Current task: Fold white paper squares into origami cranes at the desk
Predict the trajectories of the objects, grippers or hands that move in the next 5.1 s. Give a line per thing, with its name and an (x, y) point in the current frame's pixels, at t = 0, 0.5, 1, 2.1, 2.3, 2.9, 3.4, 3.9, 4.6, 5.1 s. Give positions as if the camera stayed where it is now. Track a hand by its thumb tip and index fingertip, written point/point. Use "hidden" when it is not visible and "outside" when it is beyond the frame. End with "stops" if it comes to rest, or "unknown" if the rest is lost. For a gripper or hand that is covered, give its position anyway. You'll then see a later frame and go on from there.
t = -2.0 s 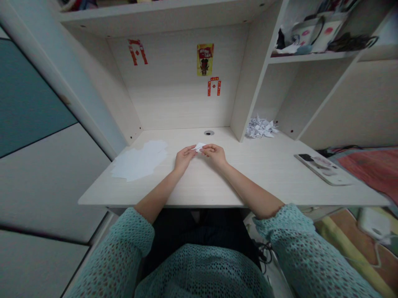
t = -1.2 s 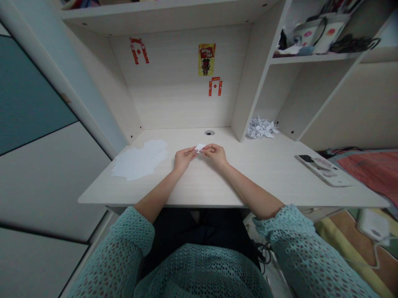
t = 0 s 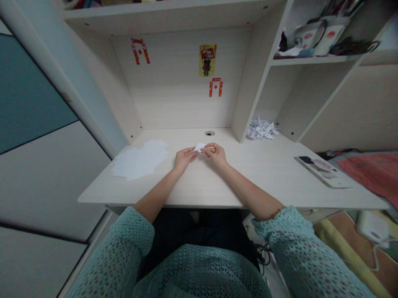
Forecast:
left hand: (198, 152)/(197, 148) (198, 152)/(197, 149) (198, 152)/(196, 148) (201, 154)/(200, 158) (200, 154)/(199, 158) (198, 152)/(193, 157) (196, 150)/(197, 156) (196, 151)/(196, 157) (198, 151)/(196, 152) (194, 148)/(197, 153)
right hand: (202, 149)/(206, 149) (200, 153)/(206, 150) (201, 151)/(206, 150) (203, 148)/(207, 155) (203, 149)/(206, 155) (200, 151)/(199, 153) (201, 152)/(198, 149) (197, 155)/(200, 151) (204, 154)/(200, 152) (203, 157)/(197, 160)

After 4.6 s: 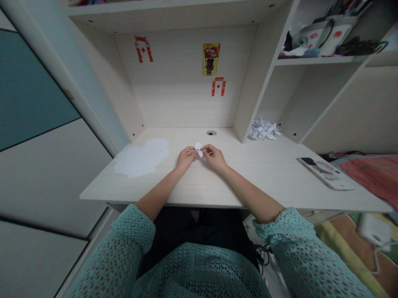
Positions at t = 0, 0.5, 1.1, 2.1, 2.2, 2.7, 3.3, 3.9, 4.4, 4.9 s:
left hand: (200, 151)/(197, 151) (196, 147)/(199, 152) (198, 148)/(198, 143) (200, 150)/(196, 141) (200, 150)/(197, 141) (201, 149)/(199, 143) (206, 155)/(206, 152) (205, 155)/(204, 148) (199, 151)/(201, 149) (201, 151)/(198, 143)
right hand: (205, 153)/(202, 151) (205, 156)/(198, 159) (202, 152)/(200, 152) (201, 151)/(202, 151) (201, 152)/(202, 151) (206, 147)/(205, 148) (207, 152)/(201, 147) (209, 147)/(207, 145) (206, 149)/(205, 149) (205, 151)/(205, 150)

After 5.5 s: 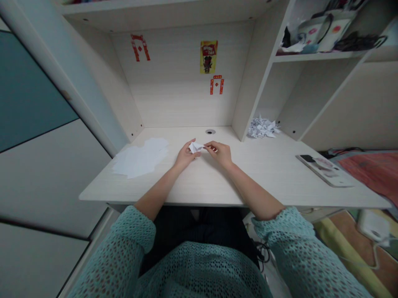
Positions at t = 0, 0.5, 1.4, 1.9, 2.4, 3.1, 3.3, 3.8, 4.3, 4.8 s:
left hand: (201, 153)/(195, 140) (199, 150)/(195, 140) (198, 151)/(197, 142) (198, 150)/(198, 142) (198, 150)/(198, 144) (201, 153)/(200, 147) (201, 153)/(200, 148) (201, 154)/(200, 146) (199, 151)/(197, 143) (198, 150)/(196, 143)

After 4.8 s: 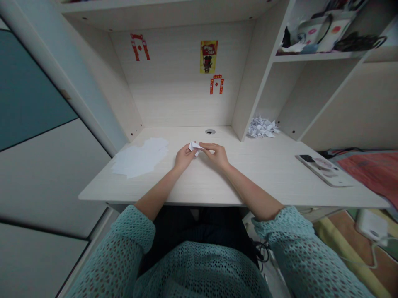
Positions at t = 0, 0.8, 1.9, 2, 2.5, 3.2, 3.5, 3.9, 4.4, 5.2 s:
white origami paper crane: (195, 147) (195, 146) (198, 150) (199, 150) (201, 148) (201, 147) (203, 146) (203, 146) (201, 149) (201, 151)
left hand: (197, 150)/(196, 143) (194, 151)/(193, 141) (196, 153)/(198, 145) (196, 154)/(199, 145) (202, 154)/(201, 144) (199, 153)/(201, 143) (199, 152)/(203, 143) (201, 153)/(199, 143) (201, 154)/(201, 150) (199, 154)/(201, 152)

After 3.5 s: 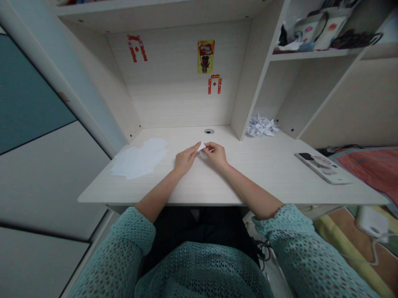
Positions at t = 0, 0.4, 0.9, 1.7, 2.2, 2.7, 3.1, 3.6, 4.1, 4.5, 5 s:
left hand: (197, 153)/(202, 143) (200, 153)/(198, 143) (200, 154)/(200, 150) (198, 155)/(200, 152) (198, 155)/(200, 153) (198, 154)/(198, 150) stops

